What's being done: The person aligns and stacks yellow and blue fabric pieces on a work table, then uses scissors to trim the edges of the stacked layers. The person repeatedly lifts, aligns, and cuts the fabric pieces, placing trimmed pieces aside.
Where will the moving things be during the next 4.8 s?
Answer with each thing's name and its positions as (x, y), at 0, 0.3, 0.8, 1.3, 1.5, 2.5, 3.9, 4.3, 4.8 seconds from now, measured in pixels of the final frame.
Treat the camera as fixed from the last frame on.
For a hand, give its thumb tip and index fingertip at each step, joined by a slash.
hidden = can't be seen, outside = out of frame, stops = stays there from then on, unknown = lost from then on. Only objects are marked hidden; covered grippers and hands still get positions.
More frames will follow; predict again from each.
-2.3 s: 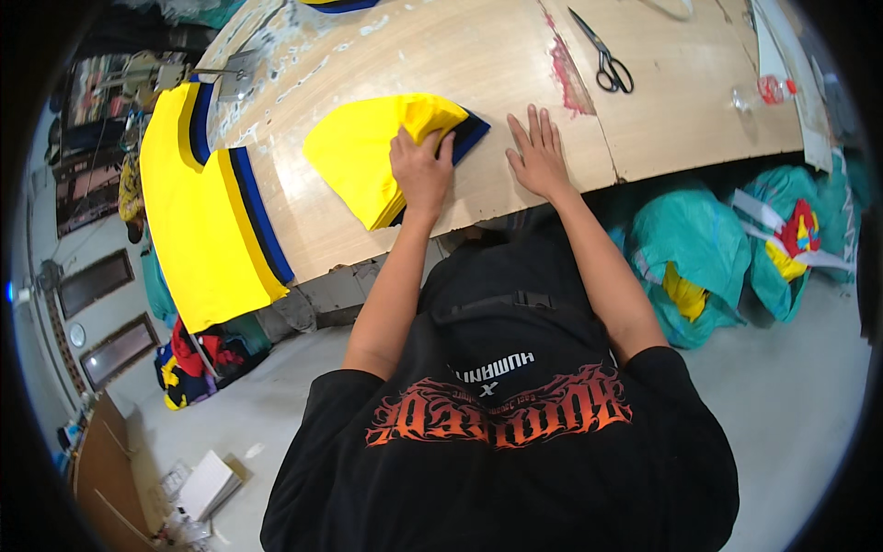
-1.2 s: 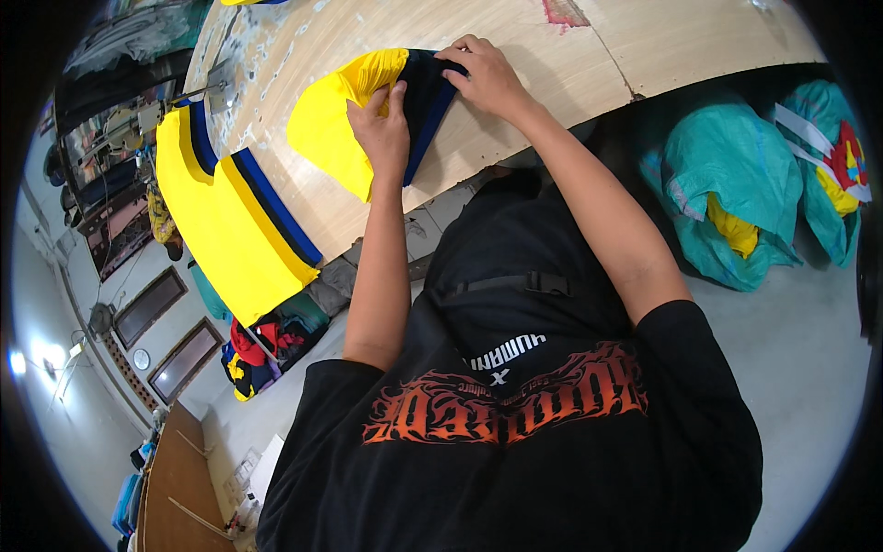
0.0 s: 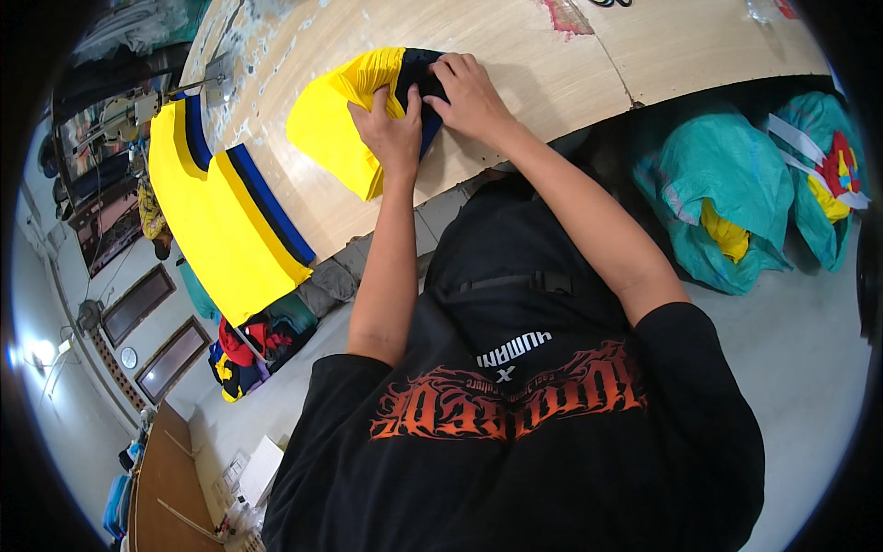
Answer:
triangular yellow, black and blue fabric stack: (359, 119) (356, 119) (369, 114) (375, 106) (368, 112) (358, 122) (372, 115) (388, 114) (396, 107)
dark navy fabric scrap: hidden hidden (607, 29) (727, 240) hidden hidden hidden hidden hidden
left hand: (417, 89)/(387, 87) (414, 91)/(385, 88) (418, 91)/(387, 89) (413, 88)/(381, 86) (413, 93)/(382, 92) (421, 92)/(395, 90) (441, 83)/(424, 47) (432, 25)/(446, 47) (435, 24)/(455, 52)
right hand: (429, 96)/(434, 72) (436, 84)/(434, 71) (627, 32)/(623, 27) (739, 238)/(742, 233) (755, 233)/(761, 229) (447, 57)/(442, 55) (480, 62)/(448, 40) (521, 81)/(512, 53) (529, 82)/(528, 55)

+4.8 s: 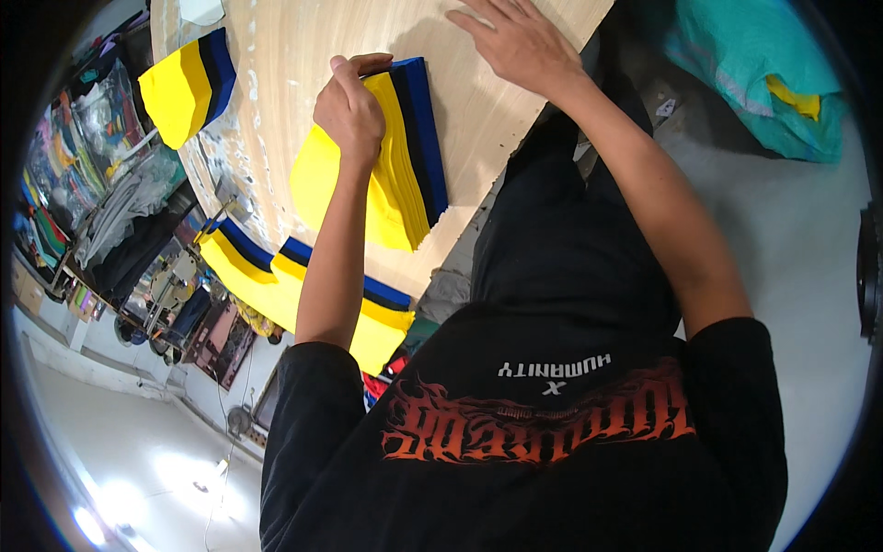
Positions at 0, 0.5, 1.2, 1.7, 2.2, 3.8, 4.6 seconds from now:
triangular yellow, black and blue fabric stack: (373, 159) (365, 161) (370, 164) (377, 151) (376, 145) (400, 131) (385, 139)
left hand: (336, 59)/(389, 61) (352, 42)/(390, 51) (327, 54)/(384, 55) (290, 63)/(343, 73) (270, 73)/(336, 87) (347, 56)/(383, 77) (283, 87)/(350, 98)
right hand: (485, 35)/(461, 9) (640, 168)/(655, 163) (577, 229)/(584, 233) (424, 126)/(424, 114) (405, 135)/(409, 116) (451, 96)/(449, 93) (430, 133)/(427, 120)

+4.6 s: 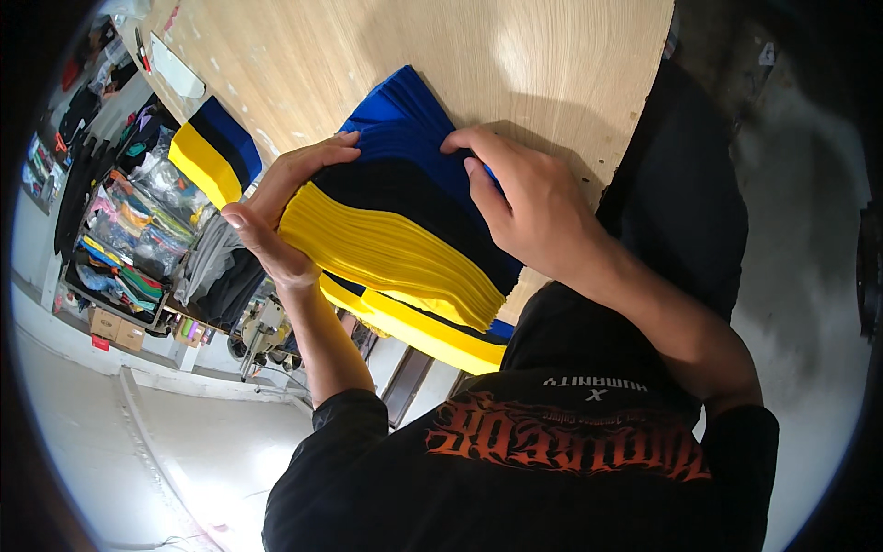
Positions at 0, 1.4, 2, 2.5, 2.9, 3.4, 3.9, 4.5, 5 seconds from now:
triangular yellow, black and blue fabric stack: (397, 210) (412, 219) (413, 210) (420, 203) (417, 209) (417, 216) (423, 205) (418, 212) (420, 219)
bunch of blue fabric scraps: hidden (452, 114) (394, 51) (487, 119) (455, 128) (416, 91) outside (519, 142) (536, 185)
left hand: (207, 219)/(340, 155) (290, 164)/(367, 131) (300, 170)/(372, 141) (360, 132)/(381, 100) (351, 133)/(376, 109) (345, 144)/(367, 117) (354, 156)/(382, 83) (335, 158)/(372, 125) (332, 166)/(375, 133)
right hand: (473, 171)/(464, 151) (417, 110)/(414, 91) (345, 56)/(365, 50) (458, 106)/(468, 95) (430, 120)/(441, 107) (395, 92)/(404, 76) outside (474, 135)/(467, 112) (428, 95)/(418, 83)

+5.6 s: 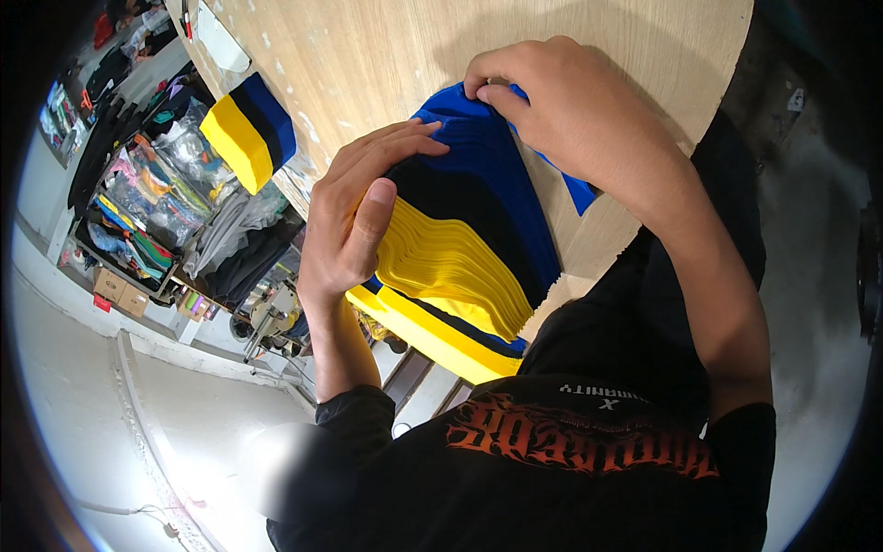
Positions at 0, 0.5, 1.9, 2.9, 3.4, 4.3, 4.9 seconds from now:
triangular yellow, black and blue fabric stack: (462, 228) (460, 228) (448, 232) (448, 232) (448, 232) (452, 205) (449, 183)
bunch of blue fabric scraps: (575, 188) (578, 210) hidden hidden hidden hidden hidden
left hand: (394, 182)/(429, 152) (400, 197)/(427, 159) (391, 157)/(396, 102) (388, 152)/(384, 104) (456, 178)/(417, 179) (487, 242)/(464, 265) (496, 225)/(497, 207)

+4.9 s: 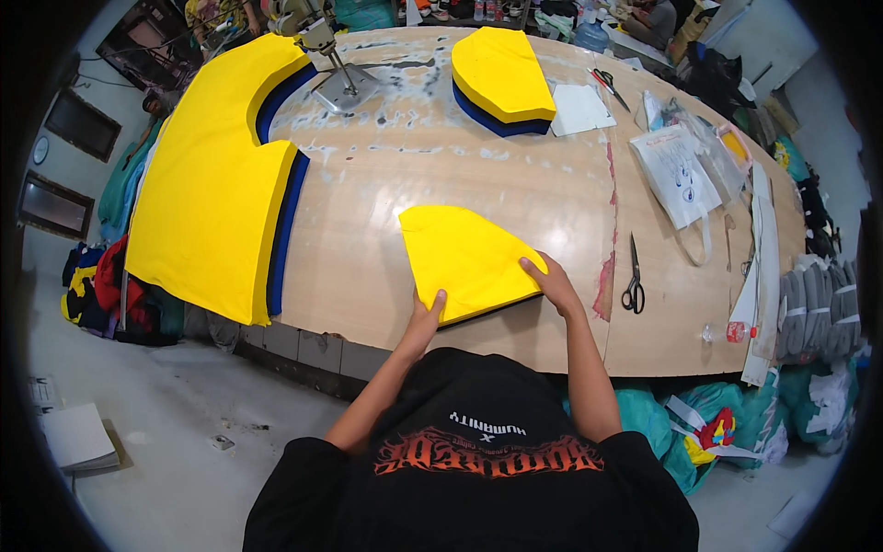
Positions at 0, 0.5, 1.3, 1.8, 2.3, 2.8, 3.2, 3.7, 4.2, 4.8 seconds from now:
triangular yellow, black and blue fabric stack: (466, 262) (569, 197) (590, 183) (590, 175) stops
large rounded yellow and blue fabric stack: (501, 80) (501, 80) (501, 80) (501, 80) (499, 100) (496, 112) (483, 146) stops
left hand: (443, 291)/(428, 278) (581, 250)/(555, 237) (529, 185)/(528, 196) (480, 75)/(474, 65) (500, 28)/(489, 21) (485, 42)/(474, 52) (413, 107)/(403, 124) (431, 112)/(427, 104) (415, 111)/(410, 109) (402, 107)/(396, 102)
right hand: (522, 258)/(526, 254) (637, 185)/(650, 177) (612, 221)/(616, 232) (567, 268)/(583, 253) (564, 281)/(573, 267) (567, 281)/(577, 263) (566, 279)/(577, 255) stops

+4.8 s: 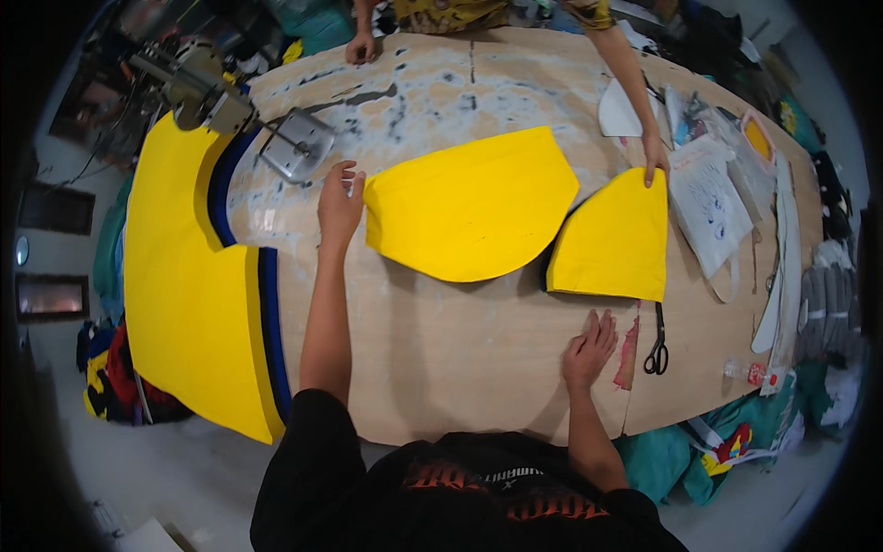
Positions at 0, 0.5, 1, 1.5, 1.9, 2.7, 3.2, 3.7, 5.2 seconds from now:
large rounded yellow and blue fabric stack: (470, 204) (470, 204) (470, 204) (470, 203) (465, 235) (520, 375) (523, 388) stops
black-handled tailor's scissors: (658, 344) (658, 344) (658, 344) (658, 344) (658, 344) (658, 344) (659, 334) (663, 360) (638, 375)
left hand: (363, 176)/(355, 169) (376, 217)/(366, 221) (361, 227)/(356, 232) (468, 138)/(448, 149) (441, 178)/(422, 200) (510, 333)/(488, 322) (589, 350)/(576, 321) (584, 363)/(570, 334) unknown

